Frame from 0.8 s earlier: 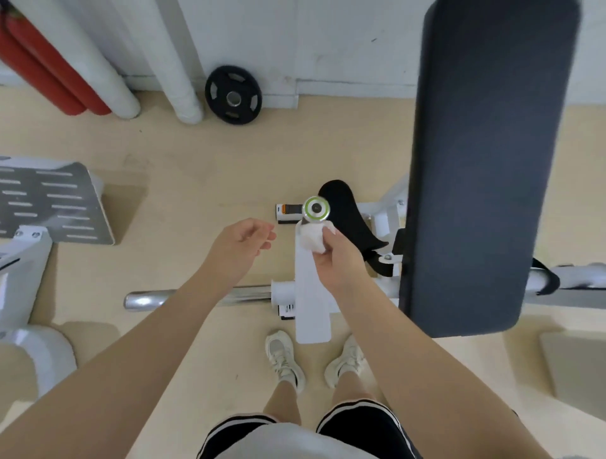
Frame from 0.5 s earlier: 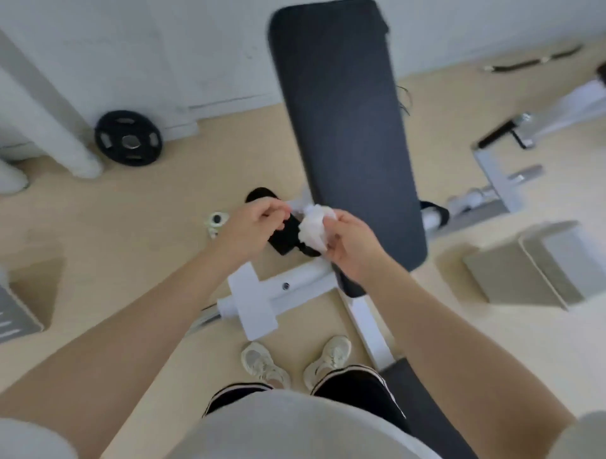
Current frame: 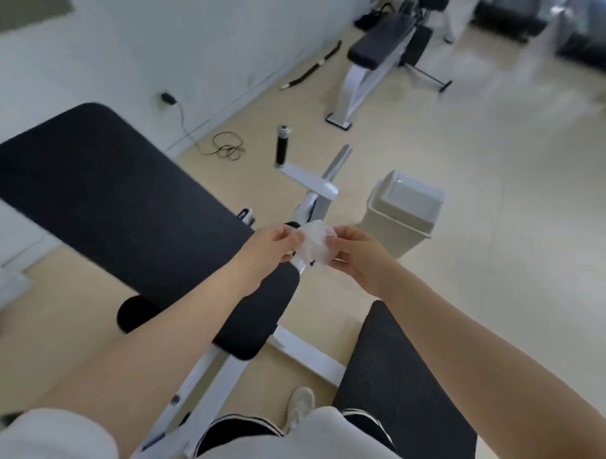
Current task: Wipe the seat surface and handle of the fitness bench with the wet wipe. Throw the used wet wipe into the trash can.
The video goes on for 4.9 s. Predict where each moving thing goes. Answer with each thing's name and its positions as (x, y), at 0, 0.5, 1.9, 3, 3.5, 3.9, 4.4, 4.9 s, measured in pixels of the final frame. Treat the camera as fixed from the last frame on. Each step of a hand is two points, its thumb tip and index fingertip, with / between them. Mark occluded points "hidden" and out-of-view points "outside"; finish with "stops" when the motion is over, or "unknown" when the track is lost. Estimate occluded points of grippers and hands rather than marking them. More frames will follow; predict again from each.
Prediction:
white wet wipe: (315, 242) (368, 176) (286, 158) (300, 161) (291, 141) (323, 106) (387, 108) (454, 147)
left hand: (304, 234)/(307, 243) (359, 172)/(359, 177) (286, 129)/(286, 127) (282, 130)/(287, 131) (270, 145)/(280, 145) (304, 102)/(309, 97) (381, 99)/(386, 103) (432, 140)/(438, 142)
right hand: (324, 240)/(322, 239) (371, 169)/(378, 170) (286, 155)/(283, 159) (300, 161)/(299, 158) (290, 147)/(286, 137) (324, 105)/(325, 98) (387, 103)/(383, 108) (450, 146)/(450, 144)

